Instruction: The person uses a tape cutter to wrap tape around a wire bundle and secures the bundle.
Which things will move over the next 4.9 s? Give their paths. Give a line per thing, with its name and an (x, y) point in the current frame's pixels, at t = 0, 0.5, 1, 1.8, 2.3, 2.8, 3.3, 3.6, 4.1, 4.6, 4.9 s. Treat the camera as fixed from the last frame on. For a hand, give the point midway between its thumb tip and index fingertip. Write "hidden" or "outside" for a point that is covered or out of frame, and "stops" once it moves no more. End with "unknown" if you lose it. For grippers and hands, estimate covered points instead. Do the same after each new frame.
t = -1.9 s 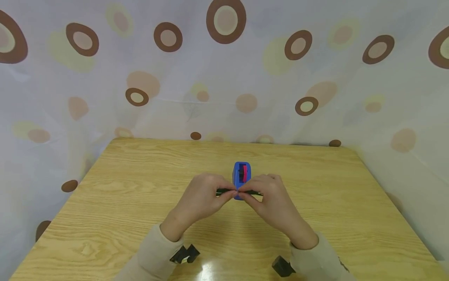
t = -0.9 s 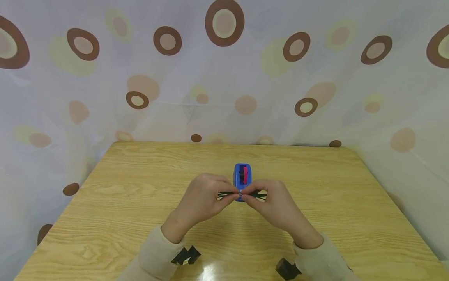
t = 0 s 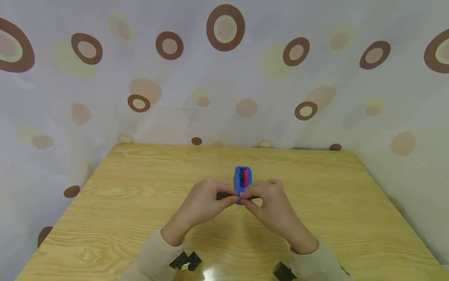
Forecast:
green wire bundle: (239, 197) (238, 197) (240, 199) (241, 199) (240, 199) (238, 199) (240, 200) (241, 200) (241, 200) (239, 204) (239, 209)
left hand: (243, 197) (243, 197) (244, 198) (245, 198) (244, 197) (243, 197) (244, 198) (245, 199) (245, 198) (241, 201) (240, 207)
right hand: (245, 199) (244, 199) (246, 199) (246, 200) (247, 200) (245, 200) (245, 199) (246, 199) (247, 199) (247, 203) (248, 209)

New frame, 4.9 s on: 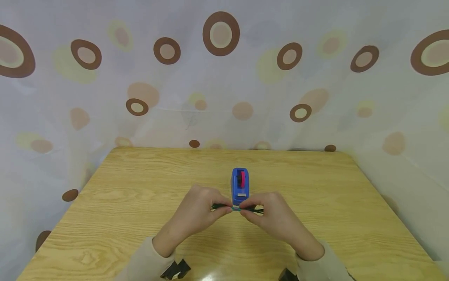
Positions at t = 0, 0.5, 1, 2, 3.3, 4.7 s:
green wire bundle: (236, 208) (235, 213) (234, 218) (231, 231) (228, 246) (228, 250)
left hand: (237, 206) (234, 211) (232, 217) (226, 228) (222, 244) (219, 248)
right hand: (244, 208) (245, 212) (247, 218) (248, 229) (246, 243) (246, 247)

